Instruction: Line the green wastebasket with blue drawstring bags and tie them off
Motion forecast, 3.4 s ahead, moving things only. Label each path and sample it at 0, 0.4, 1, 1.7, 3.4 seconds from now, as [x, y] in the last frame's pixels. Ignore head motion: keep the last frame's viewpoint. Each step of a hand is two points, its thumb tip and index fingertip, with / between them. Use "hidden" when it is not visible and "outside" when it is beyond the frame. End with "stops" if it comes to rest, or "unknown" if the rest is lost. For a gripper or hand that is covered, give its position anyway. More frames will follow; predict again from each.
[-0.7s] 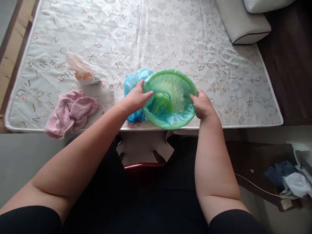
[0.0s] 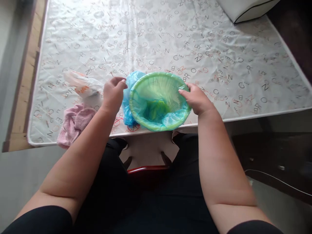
green plastic wastebasket: [160, 102] [166, 101] [166, 101] [166, 101] [141, 92]
blue drawstring bag: [159, 107] [165, 106] [165, 106] [165, 106] [140, 90]
white and orange plastic bag: [85, 86] [85, 86] [84, 74] [164, 112] [123, 99]
left hand: [123, 80]/[124, 80] [87, 85]/[85, 88] [82, 81]/[76, 79] [154, 110]/[156, 110] [112, 86]/[118, 93]
right hand: [179, 89]/[180, 85] [194, 79]/[192, 81] [196, 76]/[192, 75] [165, 98]/[160, 100] [167, 82]/[166, 87]

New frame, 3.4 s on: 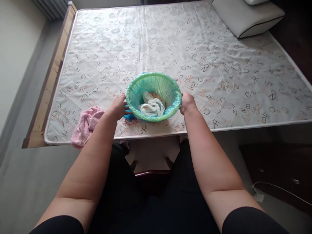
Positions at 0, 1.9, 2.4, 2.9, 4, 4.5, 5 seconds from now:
blue drawstring bag: [153, 96] [146, 94] [147, 94] [156, 97] [155, 100] [152, 95] [149, 95]
left hand: [127, 91]/[131, 98] [137, 97]/[132, 96] [133, 95]/[130, 96] [133, 96]/[131, 96] unknown
right hand: [177, 90]/[176, 94] [165, 88]/[156, 79] [160, 90]/[148, 88] [142, 124]/[138, 112] [168, 127]/[159, 127] [170, 115]/[168, 112] [182, 84]/[181, 77]

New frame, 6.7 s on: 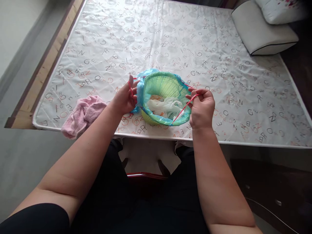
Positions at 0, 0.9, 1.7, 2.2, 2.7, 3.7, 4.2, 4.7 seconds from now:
green plastic wastebasket: [165, 99] [179, 99] [171, 102] [177, 89] stops
blue drawstring bag: [163, 99] [177, 101] [168, 105] [172, 101] [172, 97] [164, 102] [176, 102] [176, 101]
white and orange plastic bag: [164, 107] [167, 104] [168, 108] [173, 99] hidden hidden hidden hidden
left hand: [137, 73]/[143, 84] [154, 94]/[156, 83] [142, 80]/[156, 82] [115, 68]/[134, 73] [115, 66]/[128, 72] [126, 69]/[139, 76] [129, 70]/[149, 78] [120, 65]/[138, 78]
right hand: [189, 89]/[186, 88] [169, 99]/[166, 105] [199, 86]/[182, 102] [243, 79]/[210, 87] [236, 81]/[217, 91] [207, 81]/[178, 98] [155, 103]/[155, 93] [159, 107]/[164, 114]

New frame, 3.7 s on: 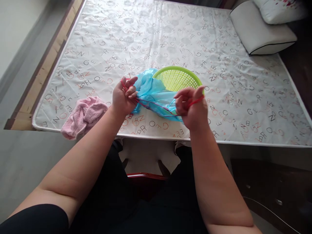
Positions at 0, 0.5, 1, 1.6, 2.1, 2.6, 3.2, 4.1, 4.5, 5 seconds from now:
blue drawstring bag: [163, 103] [176, 102] [175, 102] [170, 104] [169, 99] [169, 99] [177, 103] [169, 103] [166, 101] [175, 104]
left hand: [125, 70]/[138, 77] [128, 71]/[148, 79] [119, 66]/[137, 79] [132, 72]/[138, 85] [178, 115]/[174, 114] [179, 117]/[178, 116] [176, 116]/[170, 121] [178, 123]/[175, 127] [180, 114]/[180, 112] [182, 118]/[174, 126]
right hand: [206, 81]/[177, 98] [154, 103]/[154, 94] [159, 107]/[163, 114] [183, 93]/[183, 92] [224, 75]/[200, 91] [227, 82]/[205, 92] [238, 71]/[219, 83] [186, 89]/[187, 88] [185, 91]/[192, 77] [168, 110]/[162, 97]

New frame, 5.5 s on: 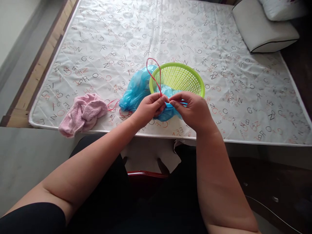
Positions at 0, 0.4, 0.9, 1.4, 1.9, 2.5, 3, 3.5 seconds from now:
blue drawstring bag: [169, 105] [174, 97] [167, 104] [165, 107] [166, 107] [170, 95] [169, 99] [169, 100]
left hand: [170, 95]/[166, 103] [167, 95]/[160, 100] [168, 103]/[162, 103] [163, 100]/[160, 99] [170, 103]/[171, 106] [138, 69]/[142, 83] [142, 70]/[147, 84] [153, 85]/[150, 91]
right hand: [168, 100]/[168, 102] [157, 105]/[158, 105] [167, 97]/[163, 94] [163, 96]/[162, 98] [169, 90]/[166, 90] [216, 79]/[212, 78] [212, 78]/[197, 77] [209, 80]/[201, 79]

